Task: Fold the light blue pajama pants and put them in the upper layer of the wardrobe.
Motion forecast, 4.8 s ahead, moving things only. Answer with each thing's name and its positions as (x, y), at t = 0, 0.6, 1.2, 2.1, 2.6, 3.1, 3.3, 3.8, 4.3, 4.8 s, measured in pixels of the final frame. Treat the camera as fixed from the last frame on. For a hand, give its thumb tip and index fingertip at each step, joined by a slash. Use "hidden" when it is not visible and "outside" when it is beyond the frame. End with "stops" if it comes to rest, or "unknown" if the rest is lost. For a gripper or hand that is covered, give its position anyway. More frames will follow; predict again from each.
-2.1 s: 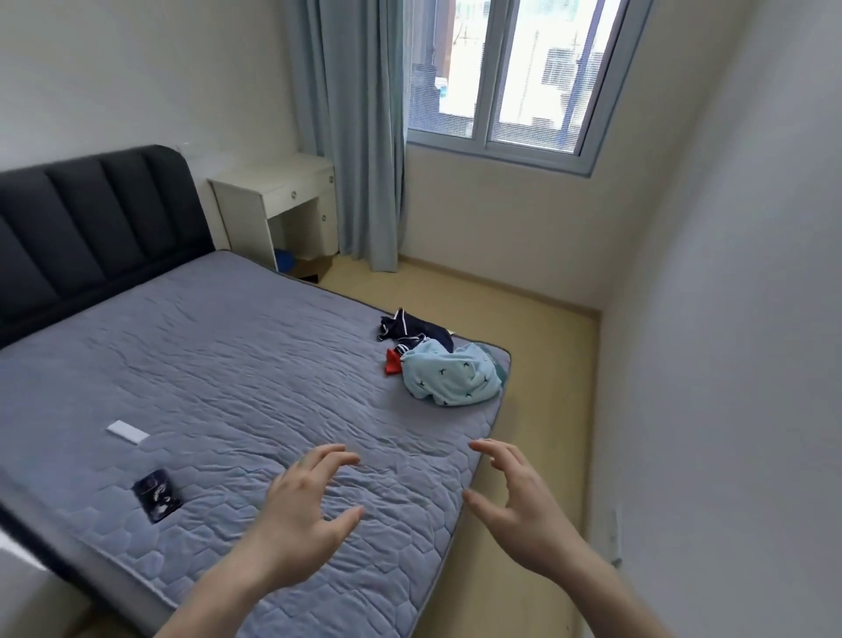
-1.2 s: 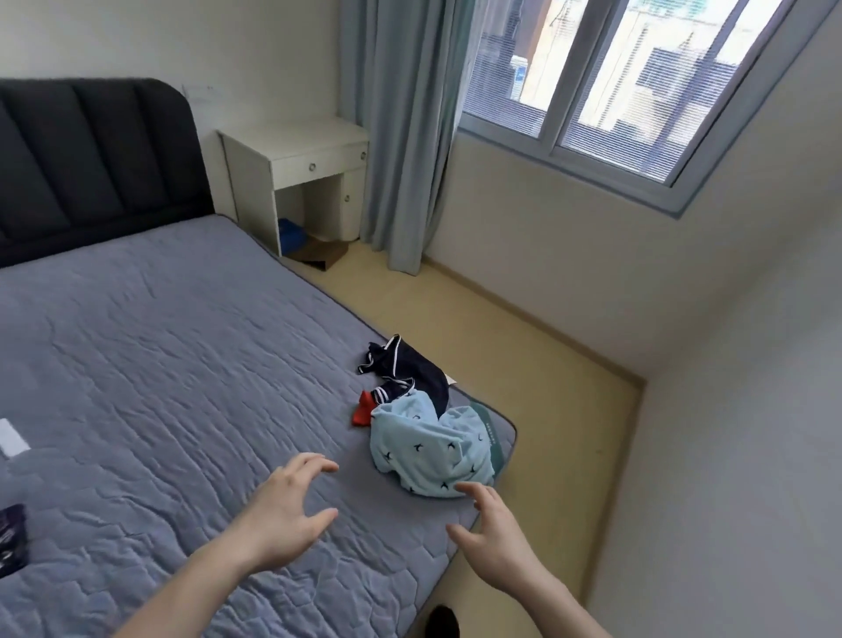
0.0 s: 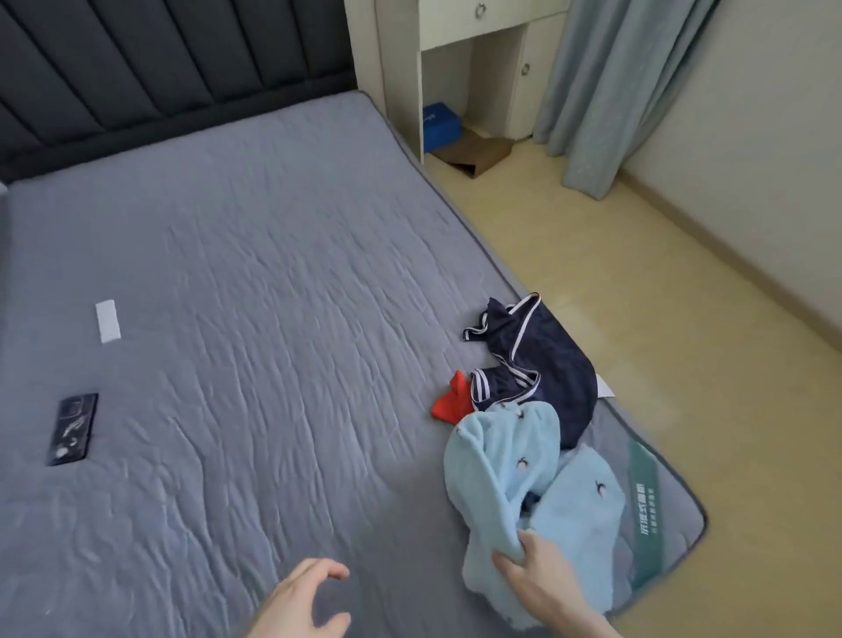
light blue pajama pants: (529, 510) outside hidden hidden hidden hidden hidden outside hidden hidden
left hand: (355, 605)/(352, 569) outside unknown

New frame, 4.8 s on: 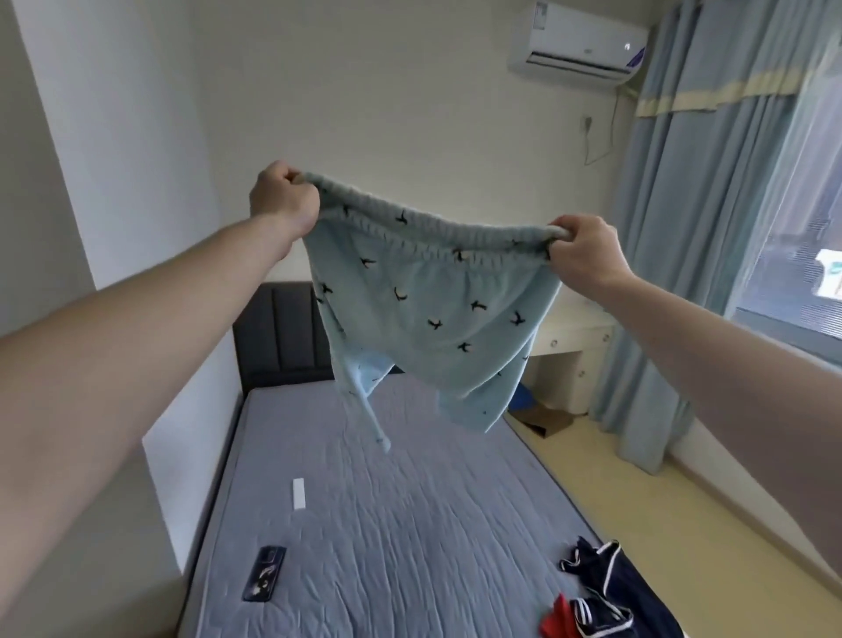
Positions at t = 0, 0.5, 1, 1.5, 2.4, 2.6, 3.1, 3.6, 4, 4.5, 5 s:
light blue pajama pants: (424, 309) (412, 570) outside outside outside outside outside outside outside outside (441, 627)
left hand: (296, 185)/(305, 184) (312, 573)/(320, 570) outside outside outside outside outside outside outside outside outside
right hand: (566, 249)/(540, 245) (526, 603)/(518, 602) outside outside outside outside outside outside outside (425, 594)/(423, 596) (459, 592)/(461, 566)

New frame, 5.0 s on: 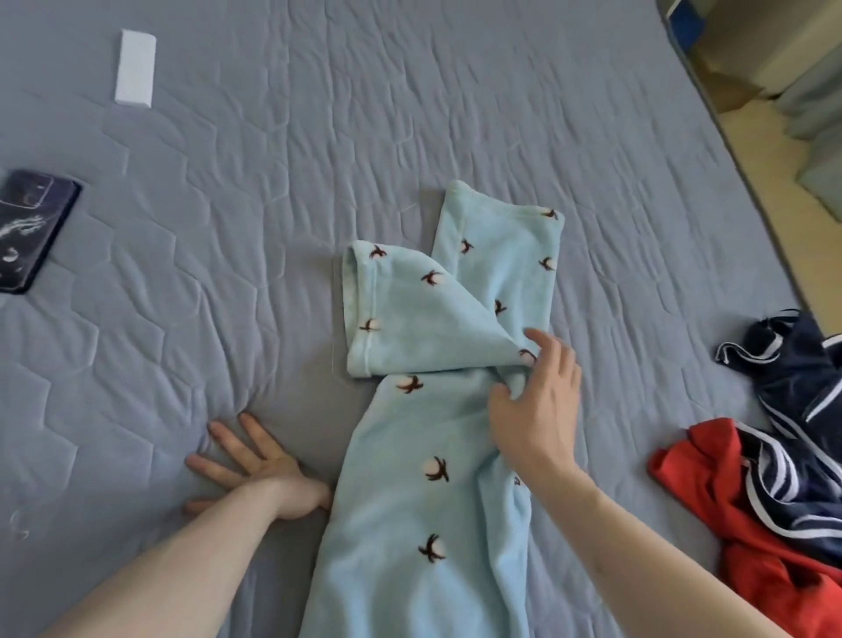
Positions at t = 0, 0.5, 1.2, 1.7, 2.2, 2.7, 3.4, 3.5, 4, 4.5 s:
light blue pajama pants: (441, 447) (441, 430) (444, 446) (436, 515) (437, 612) (431, 622) outside outside outside outside
left hand: (341, 474)/(231, 422) (344, 480)/(244, 418) (329, 474)/(239, 417) (343, 516)/(246, 432) outside outside outside outside outside outside
right hand: (505, 386)/(527, 331) (520, 246)/(507, 267) (527, 397)/(537, 406) (533, 519)/(538, 521) outside outside outside unknown

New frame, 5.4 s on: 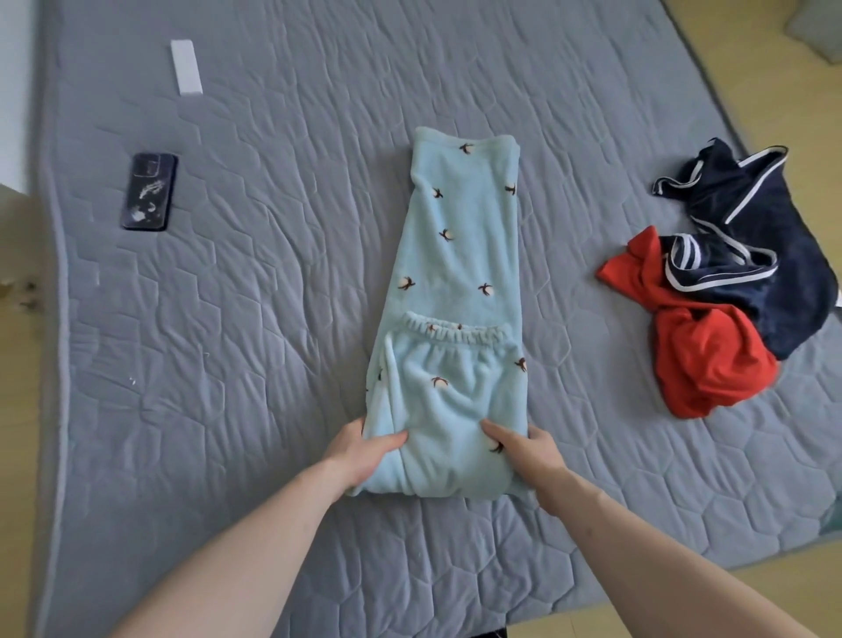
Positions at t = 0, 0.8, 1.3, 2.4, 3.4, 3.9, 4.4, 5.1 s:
light blue pajama pants: (450, 329) (429, 563) (443, 437) (455, 411) outside hidden hidden hidden
left hand: (406, 430)/(393, 423) outside (388, 375)/(386, 428) (448, 362)/(417, 333) outside unknown
right hand: (482, 423)/(492, 431) outside (533, 419)/(531, 457) (497, 459)/(501, 456) (754, 574)/(682, 486) unknown

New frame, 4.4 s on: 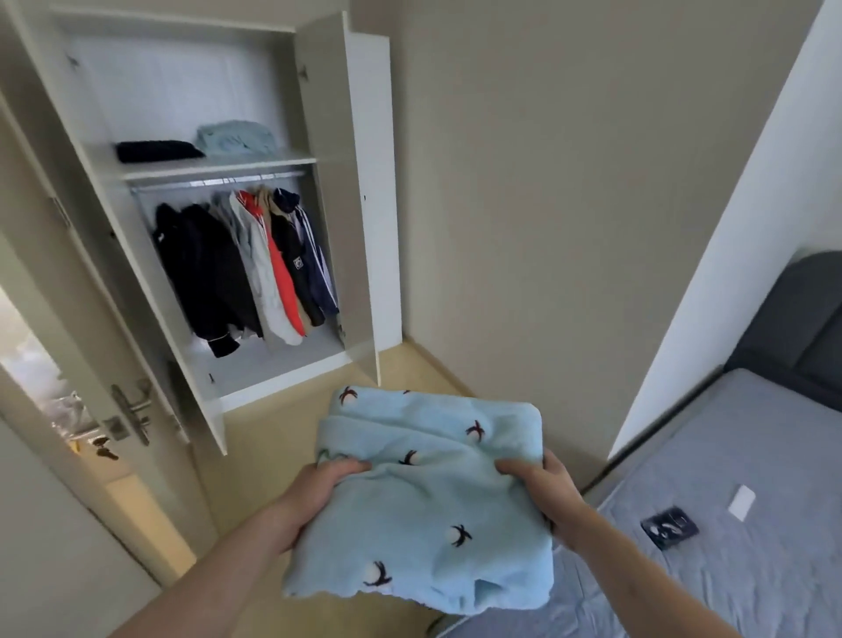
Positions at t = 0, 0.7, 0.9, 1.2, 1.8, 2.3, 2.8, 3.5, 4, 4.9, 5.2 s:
light blue pajama pants: (428, 497) (338, 291) (323, 253) (312, 219) (286, 180) (268, 154) (249, 135) (232, 128) (188, 146) (161, 142) (159, 143)
left hand: (371, 471)/(368, 477) (301, 282)/(300, 295) (288, 245)/(288, 261) (280, 213)/(279, 228) (262, 175)/(263, 187) (245, 148)/(241, 158) (228, 129)/(224, 136) (211, 121)/(213, 127) (163, 142)/(150, 146) stops
right hand: (496, 467)/(506, 451) (386, 283)/(394, 278) (368, 247)/(372, 243) (353, 214)/(355, 212) (321, 176)/(325, 175) (295, 148)/(298, 145) (275, 130)/(280, 128) (257, 121)/(269, 121) (214, 148)/(216, 144) (194, 151)/(194, 144) (194, 152)/(194, 147)

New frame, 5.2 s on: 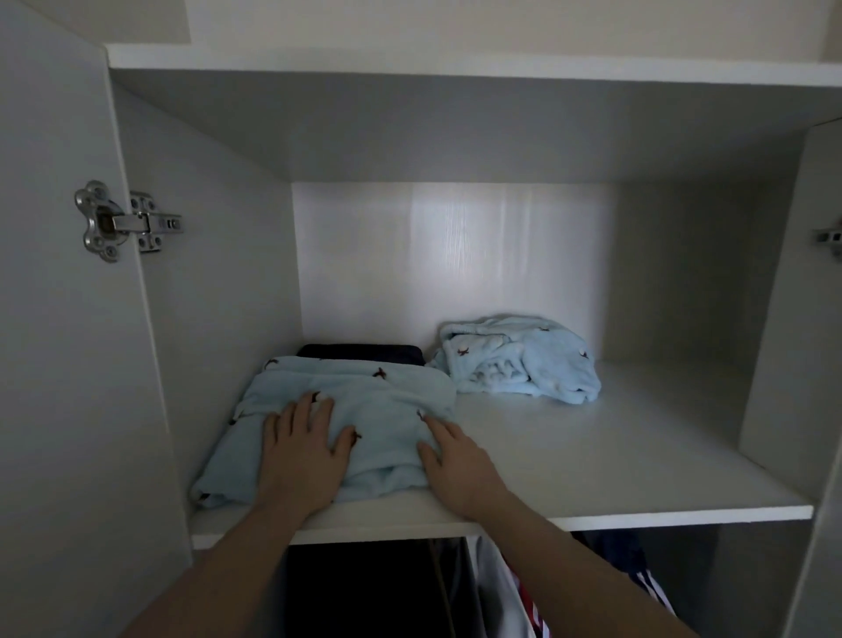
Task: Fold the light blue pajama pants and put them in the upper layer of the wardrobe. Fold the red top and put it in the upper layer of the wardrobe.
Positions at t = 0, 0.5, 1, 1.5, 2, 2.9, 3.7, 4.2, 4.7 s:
left hand: (350, 429)/(327, 407) (414, 505)/(389, 457) outside unknown
right hand: (419, 441)/(424, 413) (480, 522)/(497, 457) outside unknown

